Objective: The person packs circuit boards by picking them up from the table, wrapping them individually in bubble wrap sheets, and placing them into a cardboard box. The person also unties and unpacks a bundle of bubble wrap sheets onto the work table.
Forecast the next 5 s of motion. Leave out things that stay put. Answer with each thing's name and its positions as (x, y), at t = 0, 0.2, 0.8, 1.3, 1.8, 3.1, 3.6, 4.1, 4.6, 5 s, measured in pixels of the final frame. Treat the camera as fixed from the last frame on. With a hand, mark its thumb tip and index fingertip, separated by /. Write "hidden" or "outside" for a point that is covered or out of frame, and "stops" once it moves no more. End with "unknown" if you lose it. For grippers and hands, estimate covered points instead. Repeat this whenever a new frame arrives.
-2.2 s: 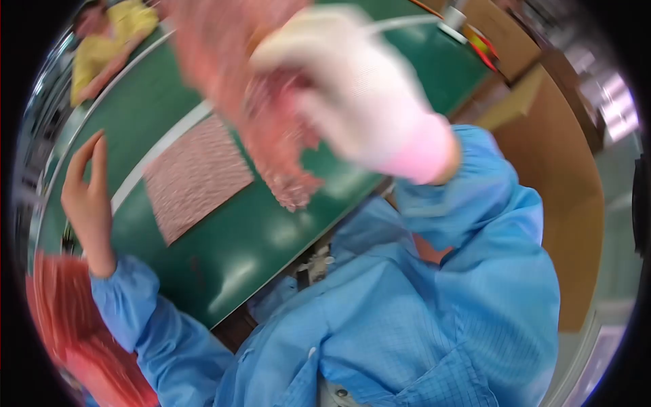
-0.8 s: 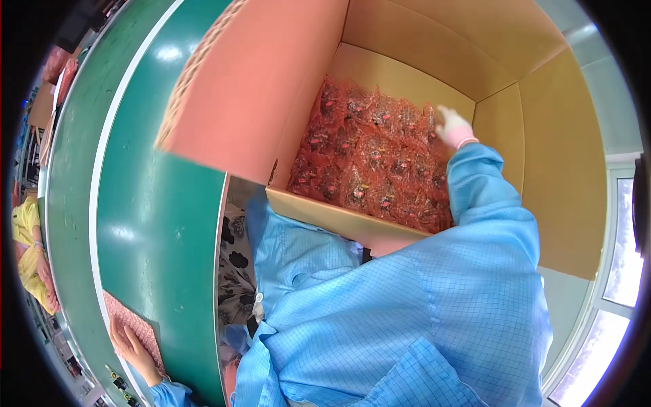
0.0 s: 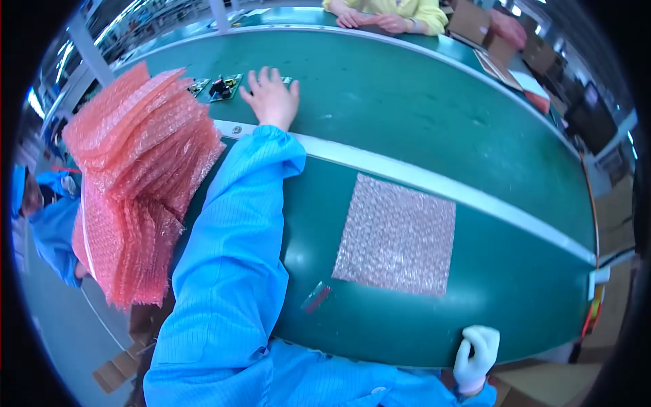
pink bubble wrap bag: (397, 234) (397, 234) (397, 234) (397, 234) (402, 240) (418, 234) (421, 246) (424, 276) hidden outside
green circuit board: (280, 86) (274, 87) (520, 200) (497, 197) (515, 205) (452, 240) (409, 250) (422, 268) hidden outside
left hand: (293, 83)/(273, 72) (272, 83)/(255, 81) (501, 247)/(512, 224) (478, 255)/(502, 240) (433, 232)/(432, 223) (451, 224)/(449, 218) (467, 216)/(475, 209) (461, 158)/(477, 143) (433, 173)/(439, 165) (395, 166)/(396, 158)
right hand: (468, 341)/(468, 334) (472, 337)/(470, 330) (496, 319)/(515, 306) (486, 244)/(507, 226) (525, 236)/(539, 216) (473, 263)/(491, 222) (502, 240)/(510, 211) (439, 307)/(433, 292) unknown

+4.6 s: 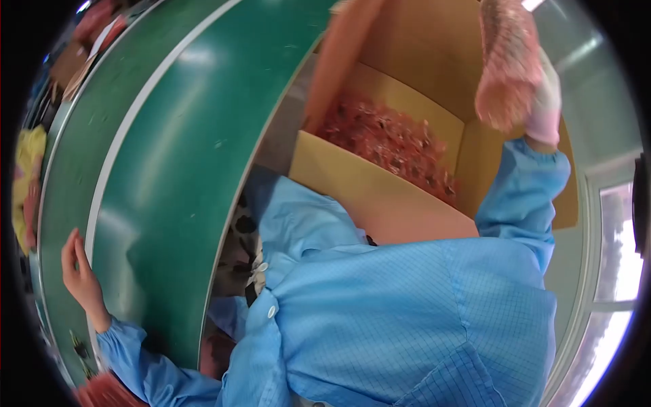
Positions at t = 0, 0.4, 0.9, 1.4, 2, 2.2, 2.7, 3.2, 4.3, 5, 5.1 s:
pink bubble wrap bag: (507, 61) (461, 151) (448, 158) (447, 154) (451, 154) (443, 155) (444, 155) (434, 155) (460, 145) hidden hidden
green circuit board: (512, 56) (459, 153) (446, 161) (448, 156) (449, 154) (441, 157) (444, 156) (434, 156) (459, 144) hidden hidden
left hand: (75, 242)/(74, 230) (87, 256)/(86, 250) (93, 255)/(92, 250) (99, 254)/(97, 247) (96, 260)/(94, 253) (96, 260)/(94, 253) (97, 258)/(95, 251) (96, 259)/(94, 253) (94, 256)/(93, 249) (96, 254)/(97, 247) (94, 251)/(94, 246)
right hand: (524, 54)/(511, 35) (454, 152)/(458, 148) (440, 162)/(443, 155) (445, 159)/(451, 149) (446, 157)/(448, 151) (435, 158)/(437, 151) (443, 151)/(447, 145) (433, 144)/(442, 146) (521, 61)/(501, 52) (109, 247)/(105, 244) (114, 239)/(111, 236)

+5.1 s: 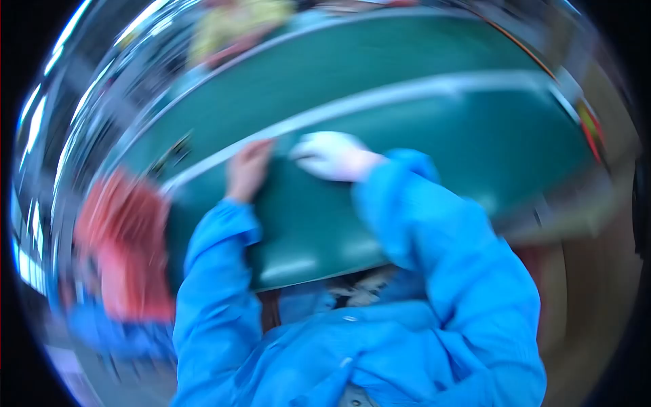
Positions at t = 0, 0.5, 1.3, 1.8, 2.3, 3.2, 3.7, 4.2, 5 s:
stack of pink bubble wrap bags: (130, 283) (130, 283) (130, 275) (123, 282) (115, 275) (116, 280) (87, 321) (64, 274) (267, 198)
white plastic tie strap: hidden (107, 301) (107, 301) (107, 301) (116, 303) (131, 293) (115, 287) (111, 283) (105, 277)
left hand: (268, 146)/(272, 143) (76, 248)/(68, 244) (104, 300)/(111, 297) (103, 297)/(107, 287) (95, 288)/(99, 280) (96, 293)/(98, 288) (70, 336)/(69, 325) unknown
right hand: (301, 166)/(299, 159) (286, 166)/(282, 164) (232, 186)/(226, 187) (122, 310)/(104, 306) (117, 302)/(116, 300) (128, 295)/(129, 291) (125, 288)/(108, 290) (195, 203)/(177, 192) (337, 91)/(331, 77)

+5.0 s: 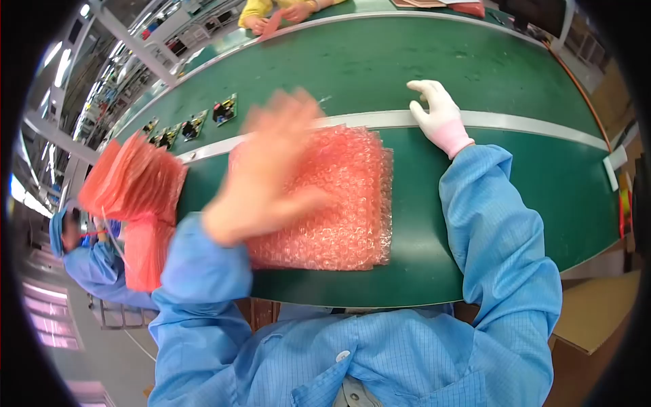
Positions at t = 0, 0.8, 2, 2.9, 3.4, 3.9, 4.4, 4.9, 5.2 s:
green circuit board: (225, 109) (233, 100) (300, 72) (364, 146) (372, 92) (363, 130) (314, 191) (280, 213) (291, 212)
pink bubble wrap bag: hidden hidden hidden (270, 171) (275, 167) (264, 145) (250, 163) (245, 211) (271, 213)
left hand: (324, 189)/(317, 114) (226, 100)/(219, 93) (244, 156)/(230, 161) (249, 134)/(252, 117) (291, 175)/(291, 154) (256, 144)/(252, 134) (289, 180)/(282, 166) (168, 156)/(172, 130) (122, 191)/(117, 171)
right hand: (414, 103)/(411, 84) (330, 228)/(307, 190) (263, 155)/(260, 104) (388, 152)/(332, 111) (395, 128)/(349, 49) (379, 152)/(335, 89) (306, 191)/(259, 116) (283, 199)/(242, 199) (305, 213)/(279, 210)

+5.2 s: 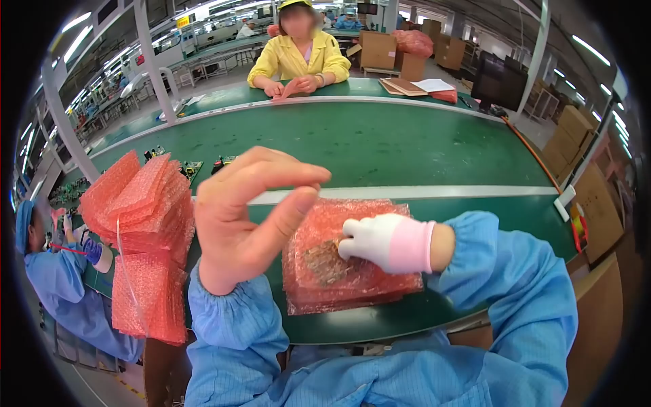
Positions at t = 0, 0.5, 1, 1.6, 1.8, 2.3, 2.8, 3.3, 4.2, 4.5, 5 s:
green circuit board: (328, 261) hidden (564, 393) outside hidden hidden hidden hidden hidden hidden hidden
green circuit board: (224, 165) (224, 165) (224, 165) (224, 165) (224, 165) (224, 165) (246, 167) (355, 138) (449, 131) (426, 149) (419, 205)
pink bubble wrap bag: (341, 254) (630, 181) (563, 390) outside hidden hidden hidden hidden hidden hidden hidden
pink bubble wrap bag: hidden hidden hidden hidden hidden hidden hidden hidden (354, 238) (352, 241) (344, 217)
left hand: (311, 195)/(315, 174) (262, 186)/(275, 164) (314, 137)/(319, 129) (320, 195)/(316, 188) (330, 204)/(327, 198) (265, 164)/(251, 153) (244, 165)/(230, 162) (358, 172)/(345, 163) (366, 291)/(385, 240) (382, 245)/(379, 210) (352, 197)/(356, 182)

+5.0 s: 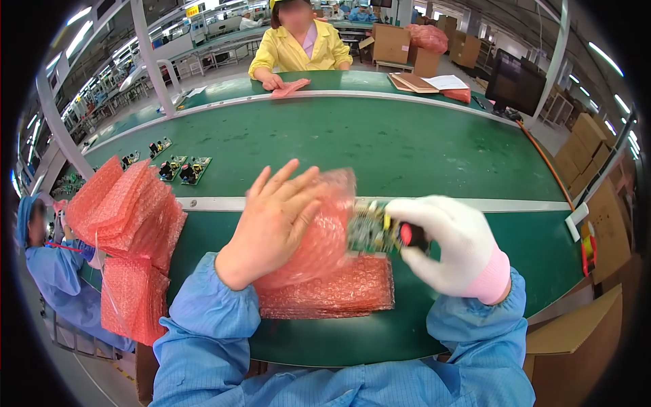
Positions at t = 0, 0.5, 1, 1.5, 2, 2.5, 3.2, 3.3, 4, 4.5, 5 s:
green circuit board: (381, 229) (395, 206) (374, 220) (374, 237) (371, 241) (363, 249) (352, 232) (350, 232) (284, 288) (358, 270) hidden
pink bubble wrap bag: (307, 229) (308, 229) (311, 235) (310, 235) (311, 233) (321, 239) (308, 234) (307, 235) (299, 293) (349, 287) hidden
left hand: (315, 208)/(322, 189) (309, 203)/(315, 182) (314, 205)/(322, 184) (313, 204)/(322, 184) (315, 204)/(323, 184) (316, 203)/(326, 186) (327, 218)/(345, 204) (328, 217)/(346, 203) (263, 206)/(279, 159) (245, 191)/(258, 157) (291, 208)/(291, 186)
right hand: (417, 244)/(396, 207) (426, 224)/(419, 179) (407, 243)/(391, 196) (405, 255)/(387, 210) (399, 260)/(386, 210) (398, 255)/(382, 207) (386, 242)/(364, 197) (379, 247)/(361, 198) (324, 290)/(287, 286) (396, 308)/(383, 297) unknown

